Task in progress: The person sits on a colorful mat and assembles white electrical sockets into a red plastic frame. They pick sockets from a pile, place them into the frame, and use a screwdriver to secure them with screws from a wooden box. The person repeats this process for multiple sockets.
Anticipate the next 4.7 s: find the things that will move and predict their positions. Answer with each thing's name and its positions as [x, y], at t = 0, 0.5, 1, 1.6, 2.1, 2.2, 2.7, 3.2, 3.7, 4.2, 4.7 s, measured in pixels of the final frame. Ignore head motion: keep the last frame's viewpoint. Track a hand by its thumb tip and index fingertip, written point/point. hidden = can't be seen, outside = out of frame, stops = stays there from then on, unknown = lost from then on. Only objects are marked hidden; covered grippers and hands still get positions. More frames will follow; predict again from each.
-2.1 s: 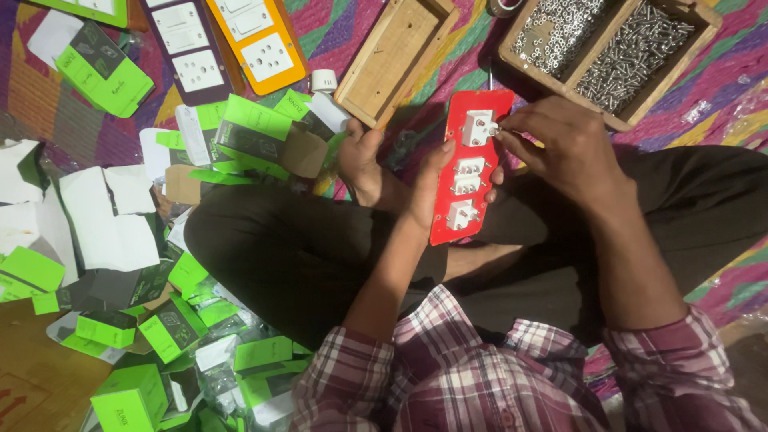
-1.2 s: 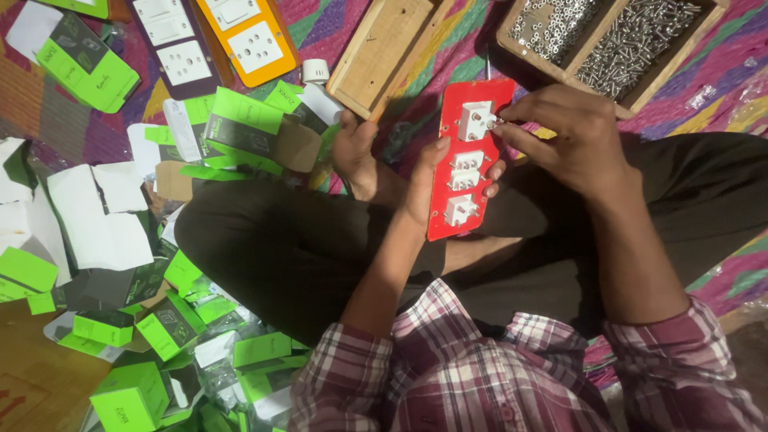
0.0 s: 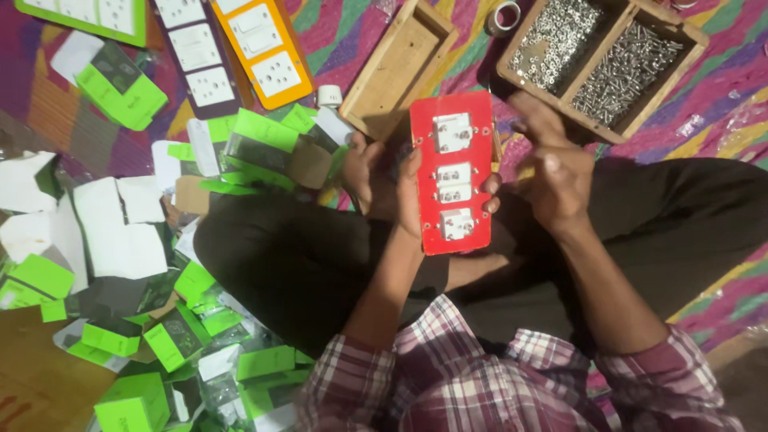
red plastic frame with white sockets: [454, 172] [436, 168] [436, 174] [462, 168] [461, 168] [460, 168] [461, 174] [458, 174] [453, 167] [474, 160] [478, 163]
small metal screw: hidden hidden hidden hidden [534, 148] [520, 144] [503, 168] [497, 170] hidden hidden hidden
left hand: [418, 148]/[480, 145] [402, 154]/[457, 145] [402, 155]/[423, 140] [493, 182]/[484, 147] [491, 186]/[490, 150] [491, 188]/[490, 150] [492, 190]/[491, 153] [489, 194]/[488, 154] [483, 182]/[486, 155] [491, 176]/[493, 143] [481, 159]/[476, 130]
right hand: [537, 162]/[502, 151] [523, 160]/[473, 130] [490, 174]/[458, 116] [579, 92]/[571, 80] [546, 136]/[544, 137] [530, 149]/[533, 145] [516, 178]/[513, 164] [506, 186]/[500, 177] [503, 183]/[495, 165] [570, 79]/[570, 77] [563, 58]/[570, 58]

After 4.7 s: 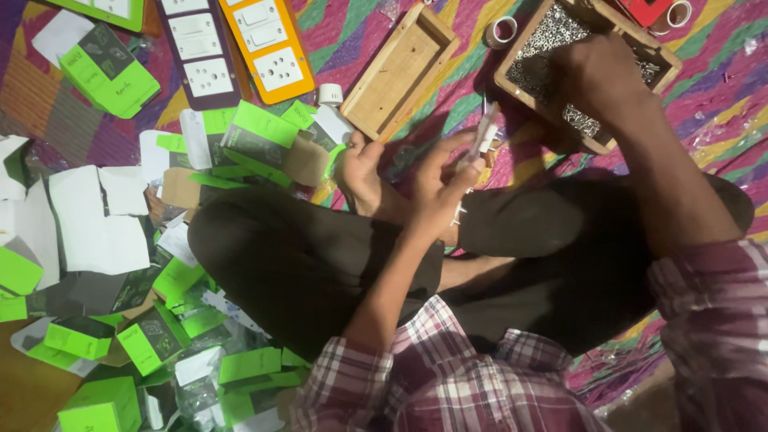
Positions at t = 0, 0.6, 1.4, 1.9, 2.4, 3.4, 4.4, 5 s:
red plastic frame with white sockets: [472, 168] [475, 178] [475, 179] [475, 179] [474, 182] [475, 182] [486, 187] [488, 185]
left hand: [474, 165]/[470, 136] [471, 160]/[476, 150] [475, 162]/[478, 152] [478, 167]/[476, 145] [480, 172]/[480, 149] [484, 172]/[483, 151] [492, 182]/[493, 158] [492, 183]/[494, 162]
right hand: [550, 74]/[557, 75] [503, 151]/[501, 141] [498, 149]/[495, 140] [485, 143]/[491, 131] [494, 151]/[497, 141] [496, 150]/[501, 143] [515, 142]/[518, 120] [514, 145]/[516, 128]

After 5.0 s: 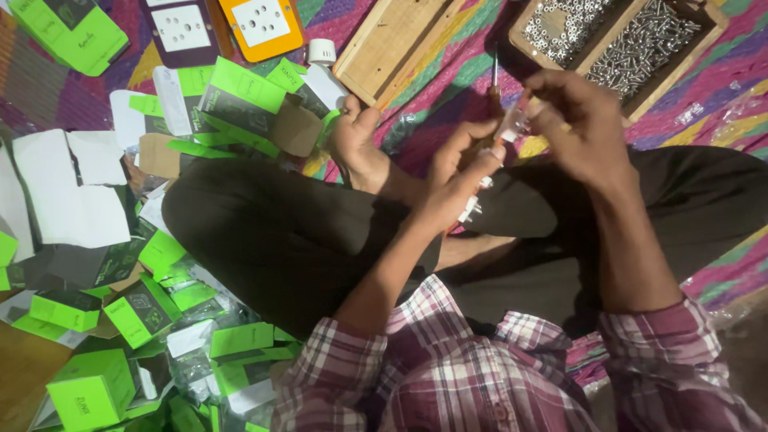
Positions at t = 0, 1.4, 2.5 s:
red plastic frame with white sockets: [493, 156] [478, 145] [478, 136]
left hand: [498, 154]/[501, 131] [492, 144]/[483, 112] [489, 135]/[481, 102]
right hand: [525, 112]/[528, 92] [501, 113]/[499, 94] [515, 110]/[505, 87]

